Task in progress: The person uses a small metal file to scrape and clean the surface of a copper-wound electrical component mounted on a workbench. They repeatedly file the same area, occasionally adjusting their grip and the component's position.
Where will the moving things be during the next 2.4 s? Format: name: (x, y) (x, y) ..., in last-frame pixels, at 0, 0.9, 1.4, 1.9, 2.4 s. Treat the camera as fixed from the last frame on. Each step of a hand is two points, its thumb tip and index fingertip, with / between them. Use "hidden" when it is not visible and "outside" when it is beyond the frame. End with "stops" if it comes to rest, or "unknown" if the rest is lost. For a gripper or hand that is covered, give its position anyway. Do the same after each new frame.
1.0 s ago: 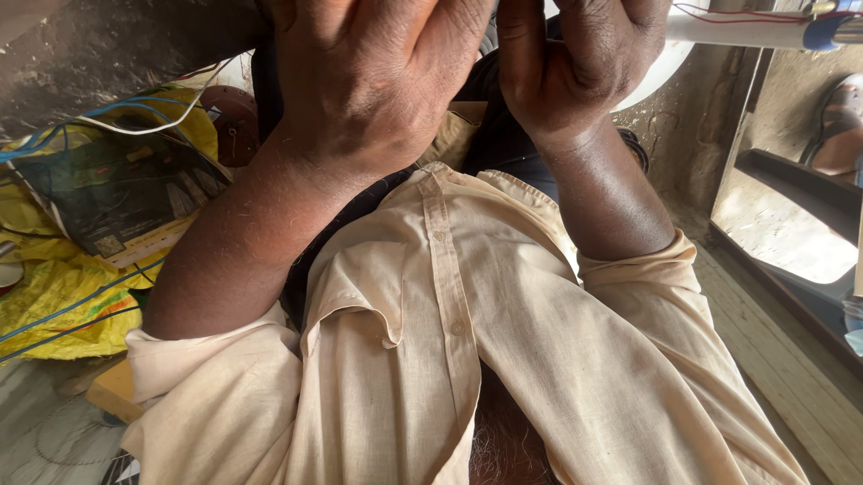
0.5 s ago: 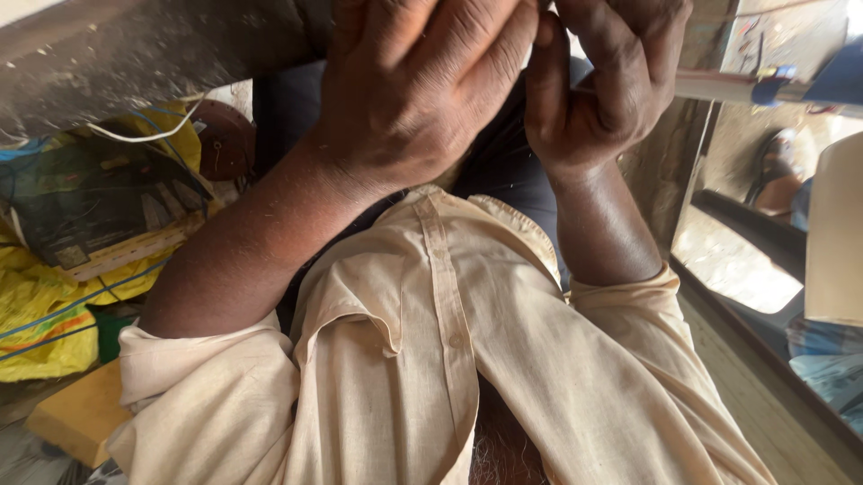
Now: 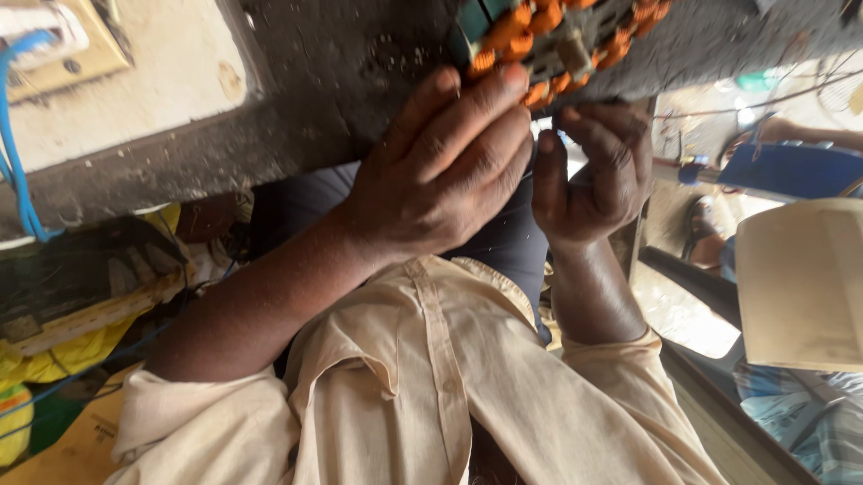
copper-wound motor stator: (564, 34) (581, 7) (576, 10) (570, 7) (559, 14)
left hand: (508, 155)/(522, 122) (514, 98)/outside (498, 114)/outside (477, 113)/(471, 11) (473, 109)/outside
right hand: (551, 126)/(571, 113) (544, 109)/(578, 98) (529, 113)/(546, 100) (525, 112)/(544, 97) (523, 109)/(542, 101)

